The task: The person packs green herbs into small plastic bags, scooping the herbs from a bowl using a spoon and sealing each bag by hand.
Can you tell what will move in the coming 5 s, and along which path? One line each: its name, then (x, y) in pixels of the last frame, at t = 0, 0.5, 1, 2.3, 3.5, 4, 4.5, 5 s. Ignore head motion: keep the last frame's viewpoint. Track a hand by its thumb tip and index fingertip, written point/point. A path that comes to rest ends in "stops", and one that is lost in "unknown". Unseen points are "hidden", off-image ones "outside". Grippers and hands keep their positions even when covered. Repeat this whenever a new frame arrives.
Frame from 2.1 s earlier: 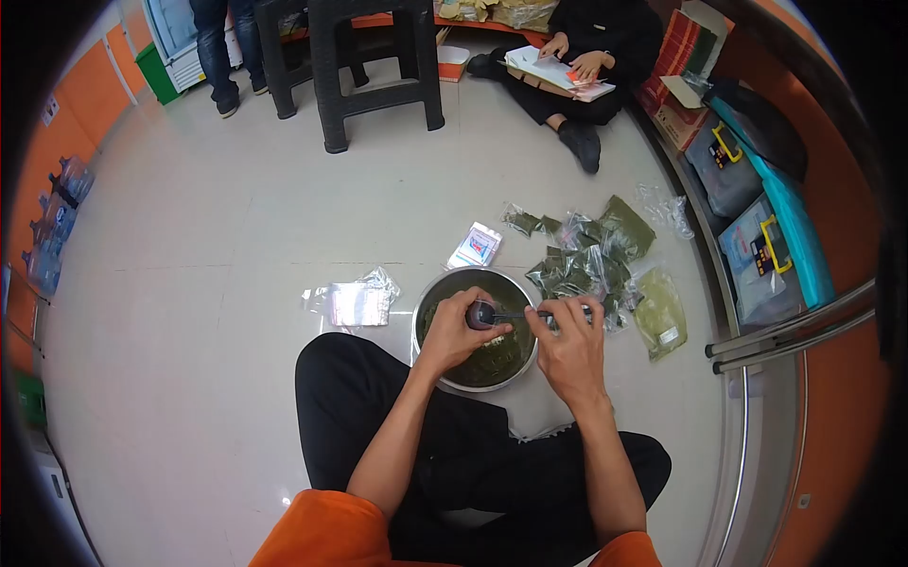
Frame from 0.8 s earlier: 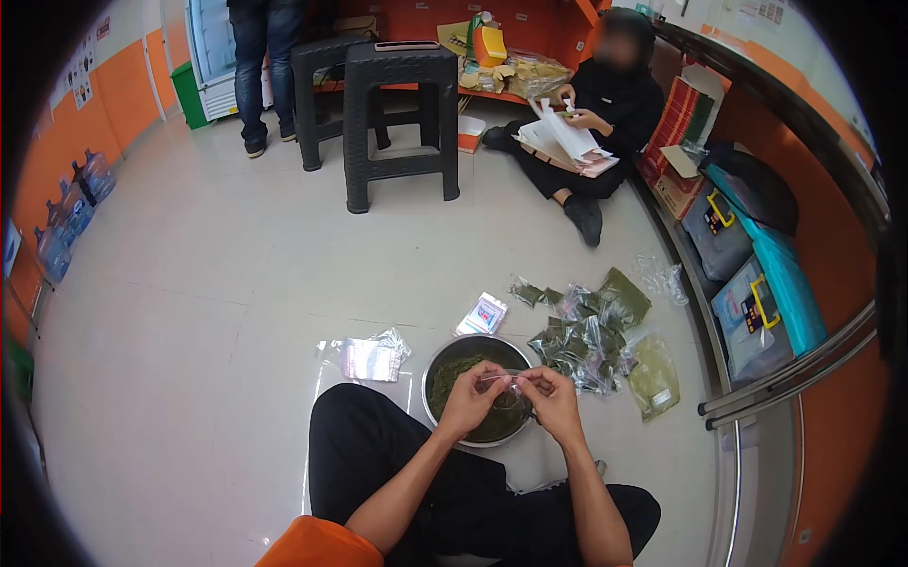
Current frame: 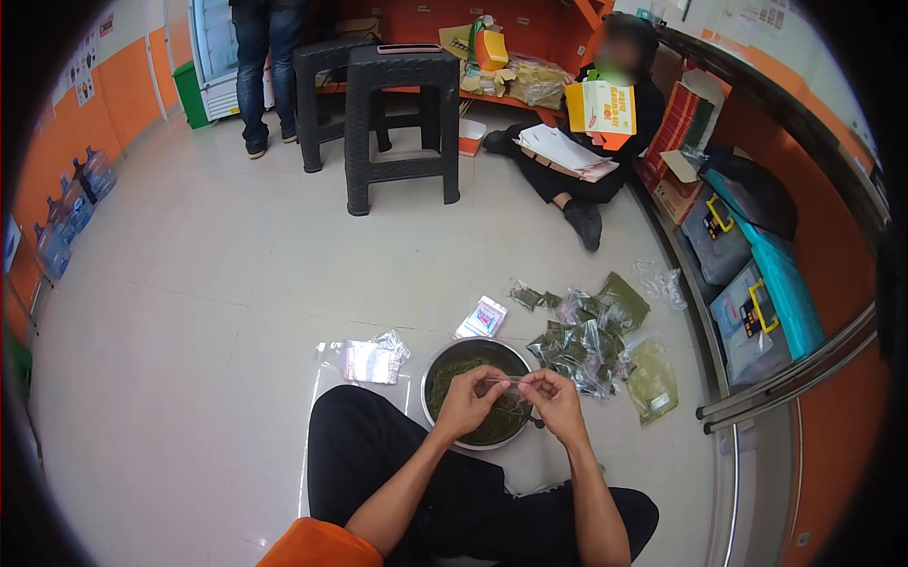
small clear plastic bag: (506, 394) (510, 393) (510, 392) (509, 397) (506, 388) (537, 381) (604, 369) (612, 370)
left hand: (507, 385)/(505, 379) (504, 383)/(503, 377) (501, 380)/(501, 376) (511, 392)/(509, 388) (504, 384)/(496, 364) (491, 373)/(489, 370) (420, 336)/(414, 323) (364, 352)/(358, 347)
right hand: (521, 386)/(521, 386) (524, 386)/(526, 384) (526, 388)/(529, 385) (517, 395)/(520, 394) (519, 392)/(523, 373) (545, 379)/(544, 368) (604, 363)/(606, 369) (617, 364)/(616, 367)

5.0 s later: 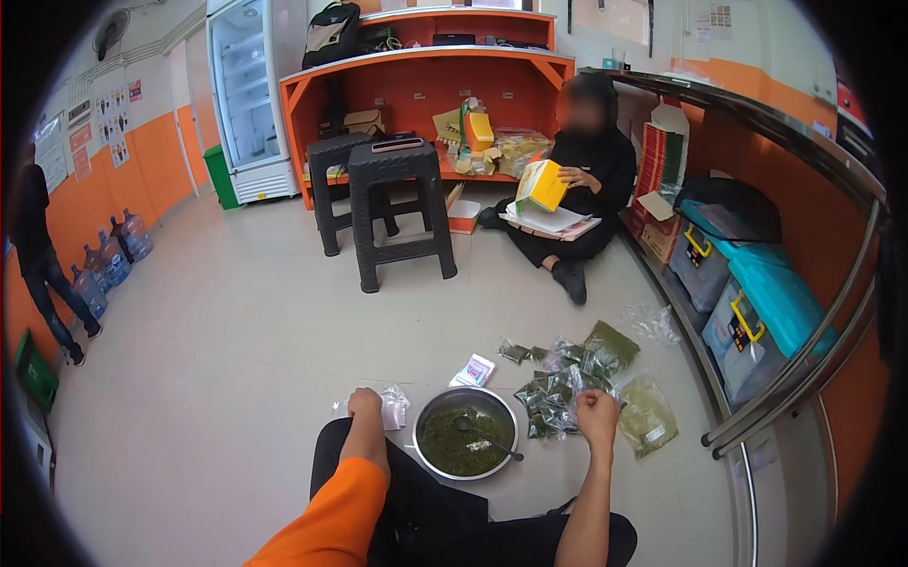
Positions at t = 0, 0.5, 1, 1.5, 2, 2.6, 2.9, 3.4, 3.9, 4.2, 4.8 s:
small clear plastic bag: (577, 401) (579, 402) (574, 400) (481, 423) (494, 418) (476, 405) (477, 414) (522, 402) hidden hidden hidden
small clear plastic bag: hidden (371, 403) (367, 386) (465, 428) (465, 407) (463, 402) (466, 408) (460, 407) (484, 404) (475, 392) (458, 392)
left hand: (371, 403)/(368, 399) (366, 397)/(364, 396) (365, 383)/(366, 382) (463, 411)/(467, 408) (462, 402)/(459, 395) (468, 410)/(476, 411) (461, 407)/(471, 412) (463, 409)/(462, 406) (475, 414)/(483, 412) (468, 410)/(474, 406) (462, 408)/(463, 410)
right hand: (579, 394)/(582, 398) (581, 396)/(585, 397) (575, 395)/(580, 394) (485, 417)/(484, 410) (508, 410)/(510, 409) (478, 414)/(484, 408) (492, 410)/(483, 408) (527, 397)/(526, 393) (484, 413)/(485, 406) (474, 417)/(474, 409) (464, 418)/(470, 409)

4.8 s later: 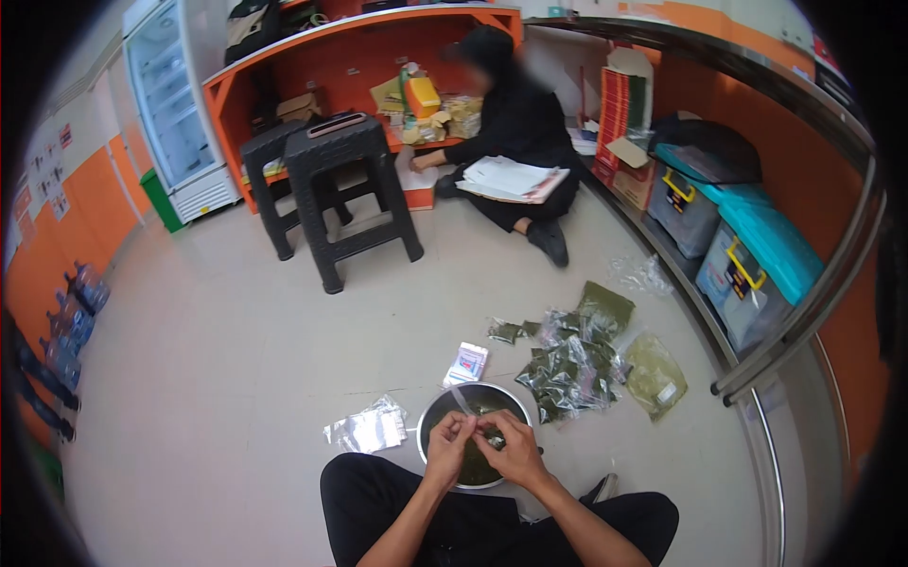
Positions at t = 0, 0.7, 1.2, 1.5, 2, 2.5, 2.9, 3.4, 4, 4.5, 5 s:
small clear plastic bag: (463, 404) (488, 403) (469, 408) (472, 412) (483, 418) (476, 426) (491, 424) (489, 437) (485, 432) (496, 443) (504, 434)
left hand: (471, 419)/(472, 421) (474, 423)/(477, 419) (480, 423)/(477, 423) (483, 420)/(484, 422) (489, 423)/(488, 429) (480, 429)/(479, 440) (497, 442)/(489, 449) (495, 453)/(498, 421) (492, 447)/(497, 426) (491, 455)/(501, 422) (494, 442)/(495, 416)
right hand: (478, 434)/(482, 423) (484, 432)/(485, 416) (487, 434)/(485, 423) (495, 431)/(497, 428) (497, 430)/(501, 425) (494, 432)/(490, 421) (501, 435)/(500, 420) (486, 446)/(482, 434) (481, 450)/(482, 442) (491, 453)/(489, 440) (495, 450)/(492, 437)

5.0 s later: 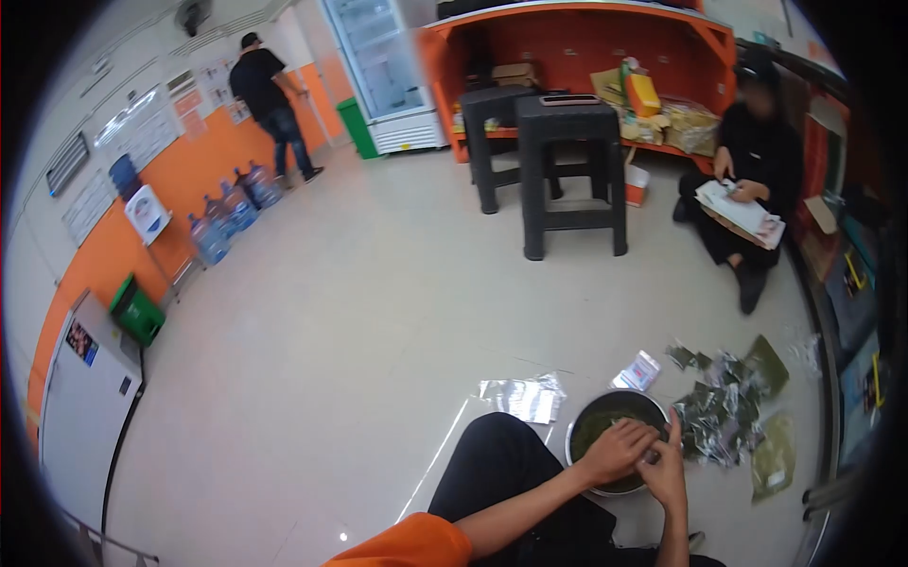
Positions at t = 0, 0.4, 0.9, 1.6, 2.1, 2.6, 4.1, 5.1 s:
dark spoon: (657, 476) (657, 476) (633, 443) (629, 455) (659, 449) (663, 457) (657, 439) (657, 441)
small clear plastic bag: (653, 451) (652, 439) (596, 423) (601, 425) (593, 417) (593, 415) (637, 436) (618, 406)
left hand: (640, 455)/(656, 430) (639, 447)/(645, 425) (611, 414)/(594, 415) (618, 406)/(608, 412) (606, 400)/(597, 404) (606, 400)/(596, 401) (634, 448)/(639, 426) (636, 414)/(621, 407)
right hand: (637, 463)/(640, 449) (655, 448)/(655, 437) (649, 463)/(651, 458) (643, 464)/(639, 455) (674, 461)/(669, 458) (678, 465)/(674, 466) (678, 451)/(673, 439) (674, 450)/(674, 443)

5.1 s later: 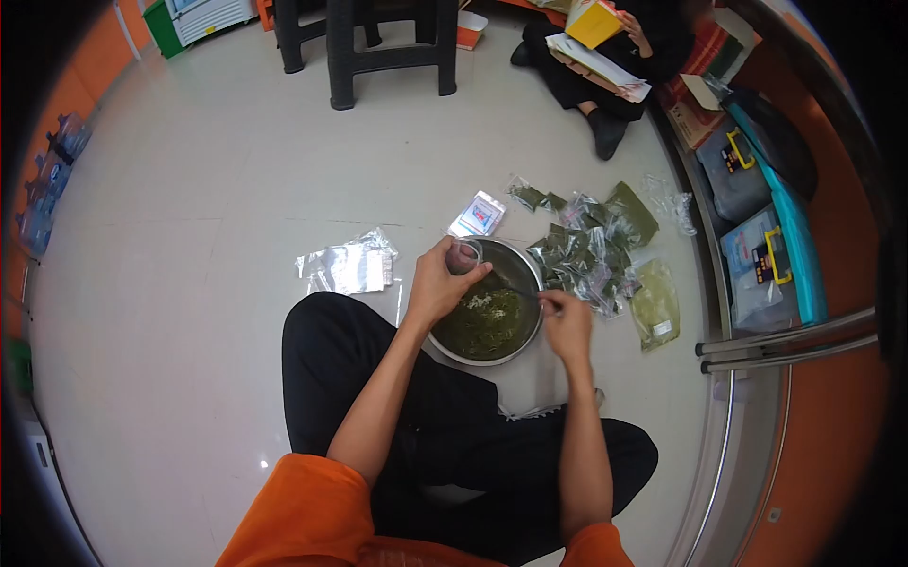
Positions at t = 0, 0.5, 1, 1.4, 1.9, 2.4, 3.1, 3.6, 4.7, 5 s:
small clear plastic bag: (464, 258) (498, 278) (510, 293) (510, 298) (503, 298) (501, 303) (513, 300) (516, 300) (510, 305) (507, 303)
left hand: (489, 265)/(468, 258) (510, 280)/(508, 269) (511, 286)/(506, 278) (512, 289)/(507, 282) (510, 292)/(508, 286) (509, 296)/(506, 291) (506, 290)/(508, 284) (504, 288)/(506, 283) (513, 300)/(509, 291) (509, 297)/(503, 276)
right hand: (545, 303)/(543, 295) (517, 282)/(517, 275) (526, 283)/(525, 283) (523, 289)/(525, 288) (519, 294)/(523, 292) (517, 299)/(520, 295) (527, 300)/(529, 295) (533, 300)/(536, 297) (522, 304)/(524, 298) (515, 304)/(517, 301)

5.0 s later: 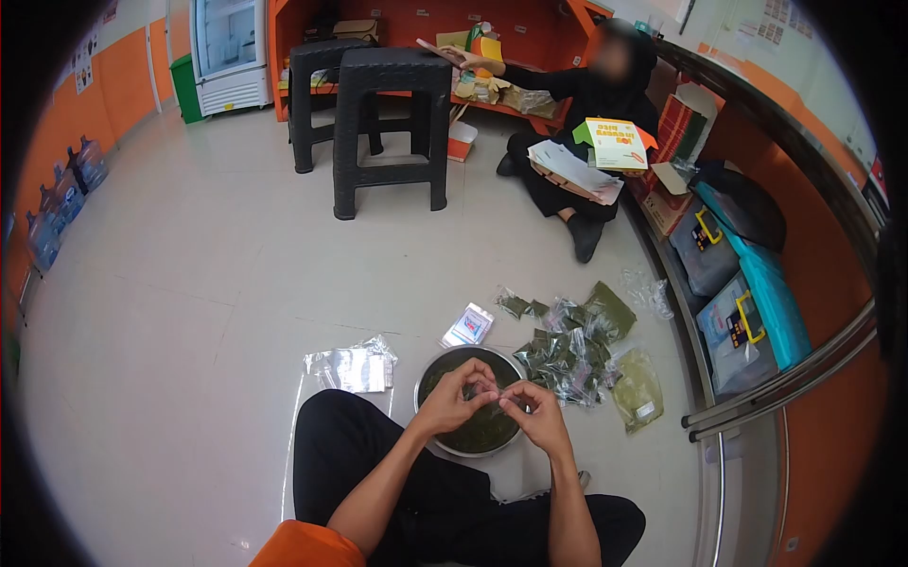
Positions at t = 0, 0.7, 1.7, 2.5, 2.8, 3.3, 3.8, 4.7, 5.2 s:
small clear plastic bag: (495, 401) (495, 398) (529, 373) (585, 385) (583, 377) (537, 377) (511, 377) hidden hidden
small clear plastic bag: hidden hidden hidden (362, 361) (376, 357) (400, 340) (487, 374) (500, 378) (483, 369)
left hand: (497, 397)/(491, 380) (495, 392)/(494, 376) (479, 365)/(472, 341) (381, 357)/(375, 351) (376, 353)/(376, 349) (402, 349)/(405, 334) (474, 369)/(474, 361) (493, 382)/(497, 380) (495, 383)/(491, 386)
right hand: (502, 402)/(504, 399) (510, 395)/(511, 394) (550, 378)/(548, 376) (588, 369)/(589, 364) (589, 369)/(587, 364) (531, 375)/(533, 363) (526, 379)/(520, 359) (497, 394)/(503, 383) (499, 398)/(499, 385)

